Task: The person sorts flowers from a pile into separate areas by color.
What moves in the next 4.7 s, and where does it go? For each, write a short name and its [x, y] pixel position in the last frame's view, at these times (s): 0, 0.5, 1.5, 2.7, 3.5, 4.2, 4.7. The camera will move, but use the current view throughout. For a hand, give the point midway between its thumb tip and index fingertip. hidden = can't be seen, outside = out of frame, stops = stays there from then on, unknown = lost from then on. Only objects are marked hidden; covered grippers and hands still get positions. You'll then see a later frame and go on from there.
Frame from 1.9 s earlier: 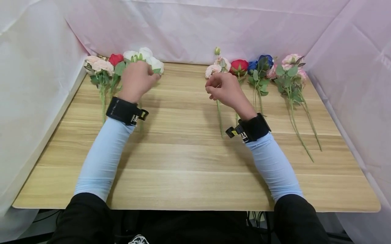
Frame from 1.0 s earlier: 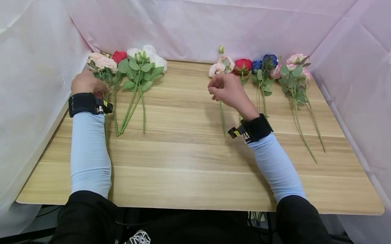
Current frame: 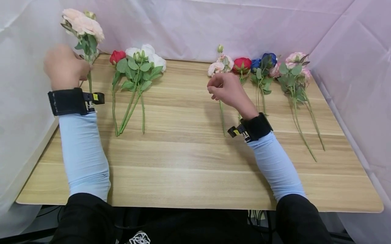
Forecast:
peach flower stem: [89, 54] [102, 54] [180, 73] [201, 75] [211, 76] [222, 77] [223, 79]
left hand: [83, 71] [101, 65] [178, 81] [199, 84] [191, 76] [186, 79] [186, 81]
right hand: [208, 87] [209, 87] [199, 90] [196, 89] [213, 85] [226, 84] [227, 86]

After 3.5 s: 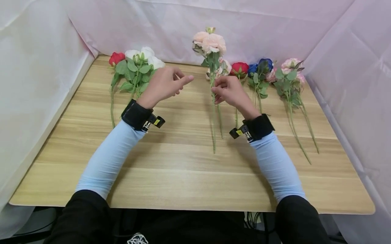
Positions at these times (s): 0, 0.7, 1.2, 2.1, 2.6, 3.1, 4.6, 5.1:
peach flower stem: [212, 78] [222, 79] [223, 81] [220, 75] stops
white rose: [138, 80] [138, 80] [138, 80] [138, 80] [138, 80] [138, 80] [138, 75] [132, 64]
left hand: [190, 79] [185, 81] [185, 83] [186, 85] [193, 90] [182, 84] [126, 84] [120, 72]
right hand: [212, 87] [224, 87] [225, 90] [224, 84] [211, 83] [210, 87] [205, 91] [206, 91]

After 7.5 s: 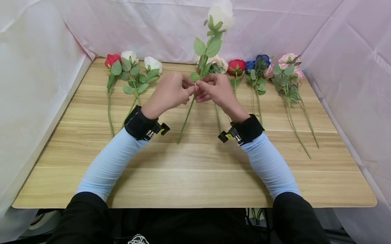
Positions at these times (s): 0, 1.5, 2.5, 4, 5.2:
white rose: [201, 75] [186, 89] [190, 91] stops
white rose: [135, 85] [135, 85] [135, 85] [132, 81] [129, 67]
left hand: [196, 87] [161, 65] [174, 82] [134, 88] [124, 72]
right hand: [196, 83] [189, 92] [199, 85] [206, 87] [205, 86]

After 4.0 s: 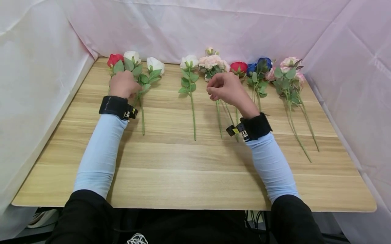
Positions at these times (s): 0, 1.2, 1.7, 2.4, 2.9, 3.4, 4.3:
white rose: [136, 81] [133, 68] [152, 71] [191, 83] [196, 85] [198, 82] [186, 80]
left hand: [137, 88] [127, 73] [150, 78] [189, 90] [196, 91] [197, 91] [172, 72]
right hand: [208, 89] [207, 88] [206, 88] [195, 89] [194, 88] [196, 86] [190, 80]

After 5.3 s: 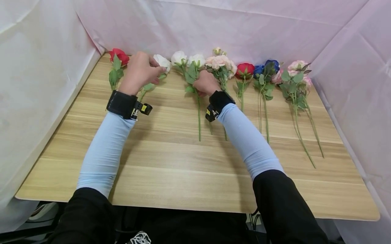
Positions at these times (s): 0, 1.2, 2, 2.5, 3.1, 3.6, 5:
white rose: [147, 88] [147, 88] [147, 88] [147, 88] [147, 88] [146, 89] [151, 72]
left hand: [163, 69] [165, 70] [189, 85] [191, 86] [148, 80] [142, 90] [149, 75]
right hand: [198, 84] [199, 85] [215, 83] [218, 84] [216, 87] stops

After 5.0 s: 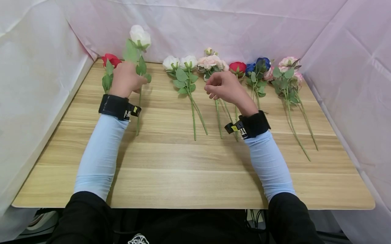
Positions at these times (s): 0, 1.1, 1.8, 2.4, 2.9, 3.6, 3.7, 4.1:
white rose: [141, 75] [186, 76] [191, 77] [192, 77] [183, 76] [181, 79] stops
left hand: [142, 78] [185, 81] [193, 82] [179, 70] [161, 62] [159, 66] [161, 66] [169, 73]
right hand: [206, 87] [192, 88] [189, 89] [190, 91] [184, 82] [182, 87] [182, 86] [190, 80]

